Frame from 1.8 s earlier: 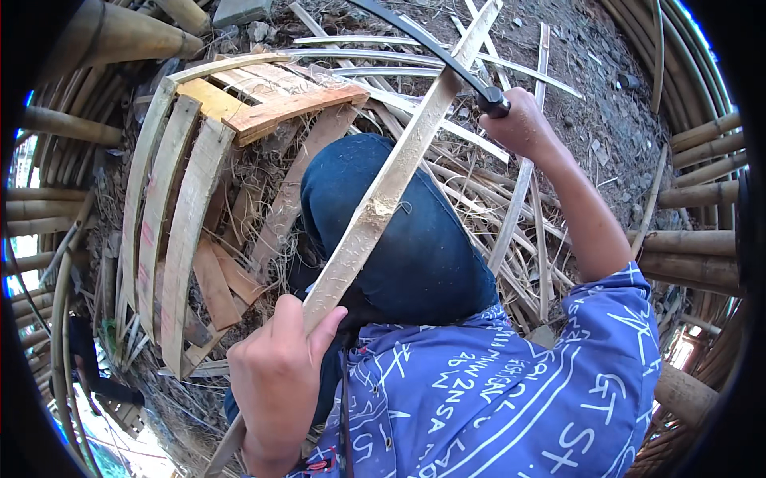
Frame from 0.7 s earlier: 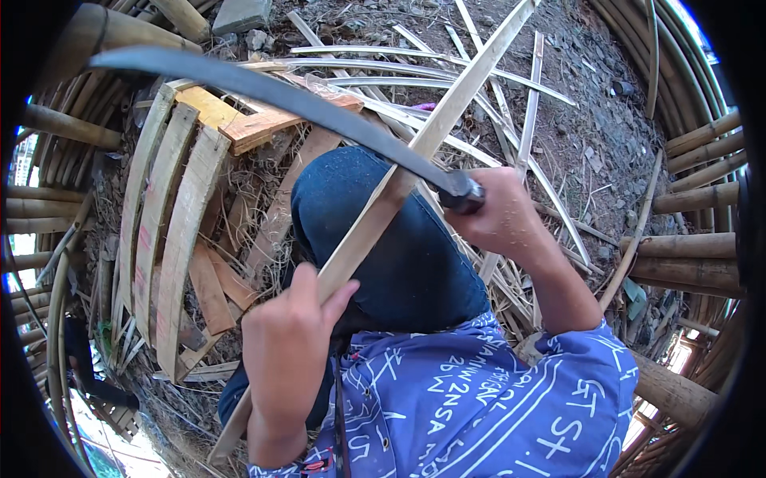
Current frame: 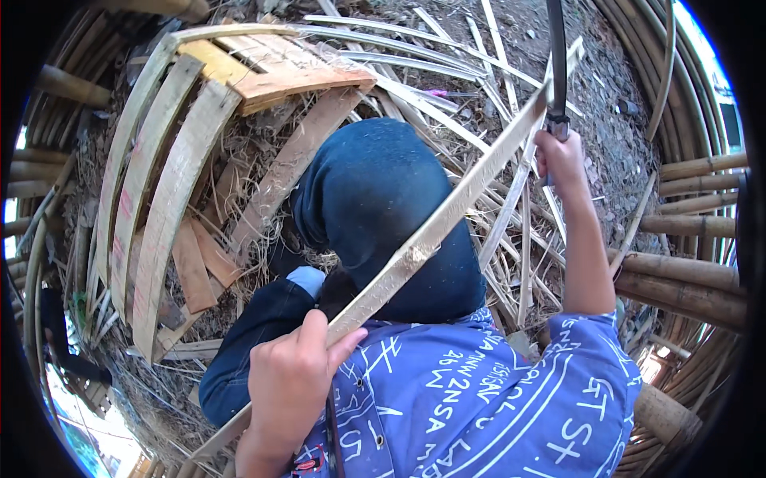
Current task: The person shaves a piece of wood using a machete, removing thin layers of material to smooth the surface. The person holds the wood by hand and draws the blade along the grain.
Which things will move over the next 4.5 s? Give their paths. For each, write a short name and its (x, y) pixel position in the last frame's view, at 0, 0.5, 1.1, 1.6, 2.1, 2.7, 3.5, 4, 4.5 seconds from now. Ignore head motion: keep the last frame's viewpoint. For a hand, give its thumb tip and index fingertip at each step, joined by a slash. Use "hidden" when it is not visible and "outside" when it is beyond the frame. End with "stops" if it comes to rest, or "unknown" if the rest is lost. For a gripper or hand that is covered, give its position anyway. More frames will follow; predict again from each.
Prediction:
long flat bamboo strip: (415, 252) (439, 170) (431, 181) (444, 156) (427, 180) (367, 251) (359, 189) (293, 255) (249, 231)
machete with dark blade: (558, 50) (366, 49) (547, 55) (412, 72) (509, 62) (553, 45) (323, 61) (456, 22) (436, 1)
left hand: (358, 332)/(319, 346) (371, 276)/(336, 294) (371, 276)/(328, 292) (383, 256)/(343, 270) (373, 283)/(334, 298) (332, 335)/(283, 343) (325, 298)/(280, 319) (284, 349)/(244, 367) (240, 384)/(215, 391)
right hand: (536, 132)/(537, 144) (468, 166)/(478, 166) (507, 149)/(527, 164) (472, 170)/(484, 171) (518, 127)/(525, 134) (538, 102)/(541, 107) (469, 134)/(469, 136) (502, 96)/(507, 100) (497, 85)/(501, 88)

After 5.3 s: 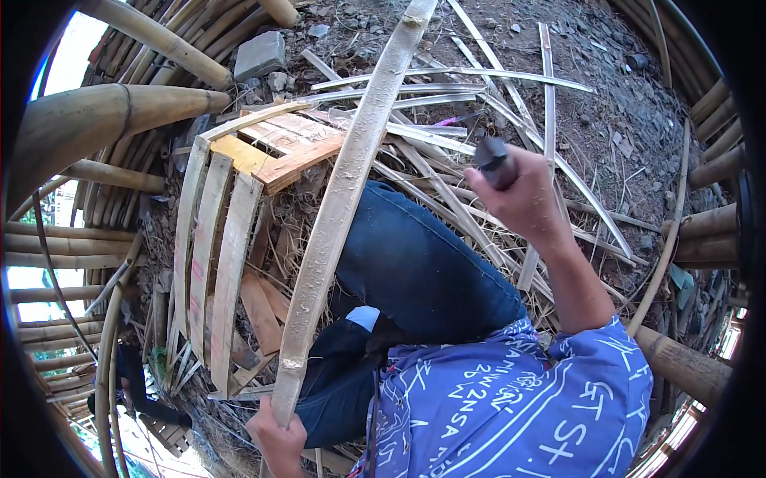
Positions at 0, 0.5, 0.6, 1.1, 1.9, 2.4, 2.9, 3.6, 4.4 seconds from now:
long flat bamboo strip: (315, 272) (343, 280) (338, 281) (328, 278) (339, 286) (362, 303) (370, 307) (372, 308) (369, 319)
machete with dark blade: (490, 146) (399, 55) (390, 53) (405, 44) (440, 65) (376, 105) (451, 65) (428, 95) (358, 130)
left hand: (289, 412)/(280, 407) (278, 424)/(272, 425) (277, 424)/(271, 426) (271, 429)/(264, 425) (278, 428)/(261, 417) (281, 435)/(265, 431) (283, 442)/(269, 442) (271, 444)/(254, 441) (272, 466)/(261, 458)
right hand: (479, 171)/(485, 170) (484, 121)/(488, 123) (487, 115)/(489, 115) (498, 99)/(500, 97) (490, 169)/(497, 171) (483, 177)/(485, 177) (508, 132)/(510, 130) (505, 162)/(509, 158) (478, 199)/(479, 196)

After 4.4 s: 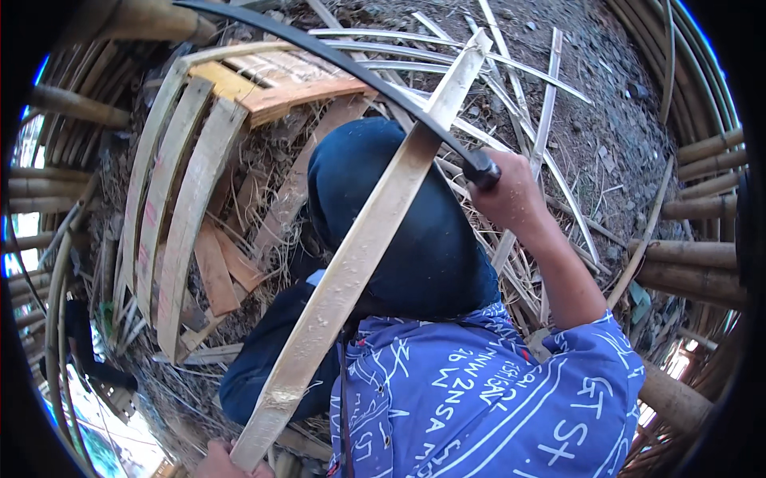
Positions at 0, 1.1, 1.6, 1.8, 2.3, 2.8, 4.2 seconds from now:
long flat bamboo strip: (341, 284) (327, 281) (310, 276) (323, 277) (329, 284) (337, 287) (293, 270)
machete with dark blade: (365, 74) (504, 43) (314, 125) (383, 67) (463, 53) (422, 54) (537, 43)
left hand: (233, 453)/(220, 444) (230, 459)/(206, 444) (240, 428)/(212, 407) (249, 432)/(222, 417) (240, 435)/(218, 430) (241, 452)/(214, 455) (199, 421)/(188, 420)
right hand: (479, 172)/(480, 169) (507, 129)/(511, 136) (458, 195)/(458, 183) (482, 151)/(481, 145) (511, 149)/(514, 146) (495, 138)/(499, 136) (524, 127)/(529, 131)

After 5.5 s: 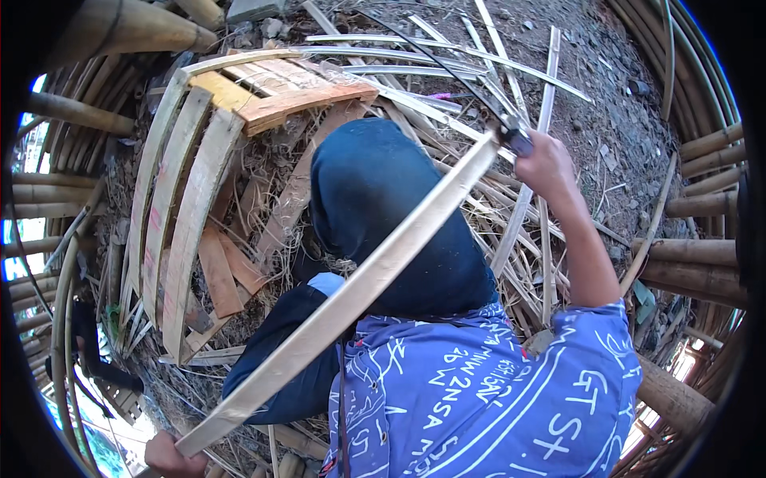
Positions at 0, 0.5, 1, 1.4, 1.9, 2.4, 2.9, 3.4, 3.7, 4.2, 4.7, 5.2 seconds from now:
long flat bamboo strip: (353, 299) (314, 307) (322, 245) (342, 230) (368, 191) (350, 194) (320, 210) (393, 165) (395, 168) (396, 171) (386, 187) (383, 181)
machete with dark blade: (449, 72) (514, 41) (312, 110) (357, 97) (436, 70) (424, 53) (458, 46) (413, 80) (504, 162) (512, 66) (514, 75) (492, 69)
left hand: (182, 430)/(171, 436) (196, 403)/(185, 408) (282, 303)/(256, 304) (298, 299)/(272, 298) (294, 282)/(271, 280) (286, 297)/(270, 288) (266, 305)/(249, 301) (296, 270)/(274, 261) (298, 262)/(278, 250) (308, 256)/(287, 249) (312, 269)/(284, 258) (302, 258)/(276, 247)
right hand: (531, 151)/(528, 142) (529, 175)/(529, 168) (456, 215)/(456, 204) (489, 169)/(491, 159) (503, 165)/(507, 153) (516, 169)/(523, 150) (483, 152)/(485, 135) (493, 169)/(492, 156) (500, 183)/(497, 165) (527, 161)/(525, 147) (537, 142)/(539, 140) (512, 143)/(511, 137)

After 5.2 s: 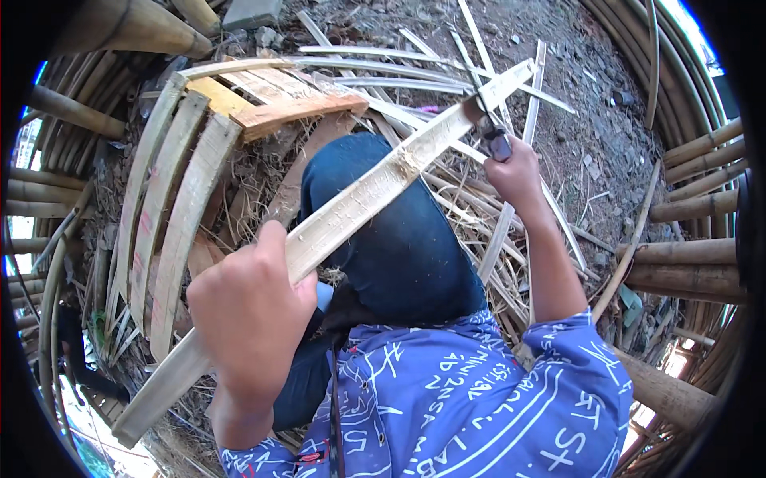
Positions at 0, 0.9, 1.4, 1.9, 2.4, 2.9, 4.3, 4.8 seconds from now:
long flat bamboo strip: (373, 191) (333, 94) (319, 88) (315, 81) (318, 119) (332, 70) (392, 171) (387, 193)
machete with dark blade: (475, 84) outside outside outside outside outside (457, 57) (330, 91)
left hand: (296, 266)/(271, 255) (475, 224)/(486, 148) (483, 121)/(460, 81) (500, 187)/(485, 197) (234, 232)/(194, 235) (277, 176)/(234, 196) (358, 236)/(306, 255) (376, 211)/(355, 227)
right hand: (494, 154)/(493, 149) (387, 76)/(384, 54) (376, 44)/(378, 31) (404, 40)/(390, 13) (420, 61)/(386, 29) (448, 107)/(443, 82) (481, 170)/(485, 164) (451, 209)/(460, 196)

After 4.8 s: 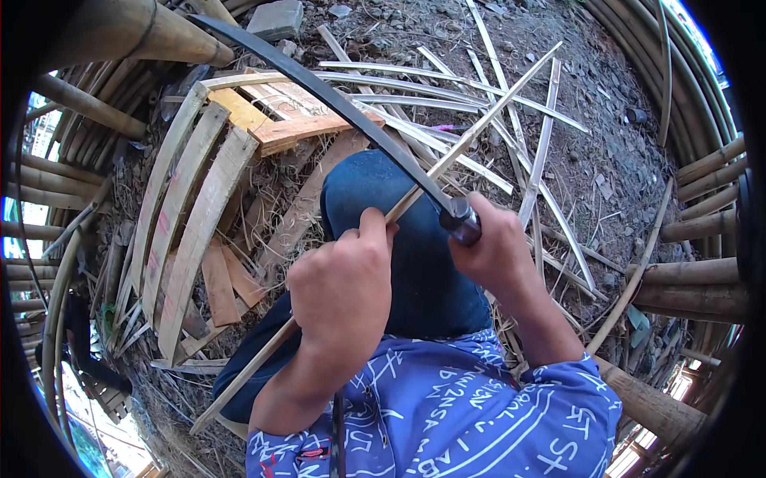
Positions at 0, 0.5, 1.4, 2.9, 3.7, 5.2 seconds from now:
long flat bamboo strip: (397, 210) (404, 207) (403, 207) (408, 203) (396, 215) (411, 200)
machete with dark blade: (347, 110) (384, 102) (517, 162) (507, 105) (425, 107) (529, 104)
left hand: (386, 227)/(365, 242) (388, 225)/(370, 237) (393, 224)/(372, 238) (382, 221)/(373, 236) (383, 235)/(354, 248) (380, 247)/(337, 259)
right hand: (458, 228)/(468, 215) (483, 199)/(490, 188) (516, 205)/(521, 193) (510, 182)/(511, 170) (486, 178)/(489, 176) (511, 195)/(520, 209)

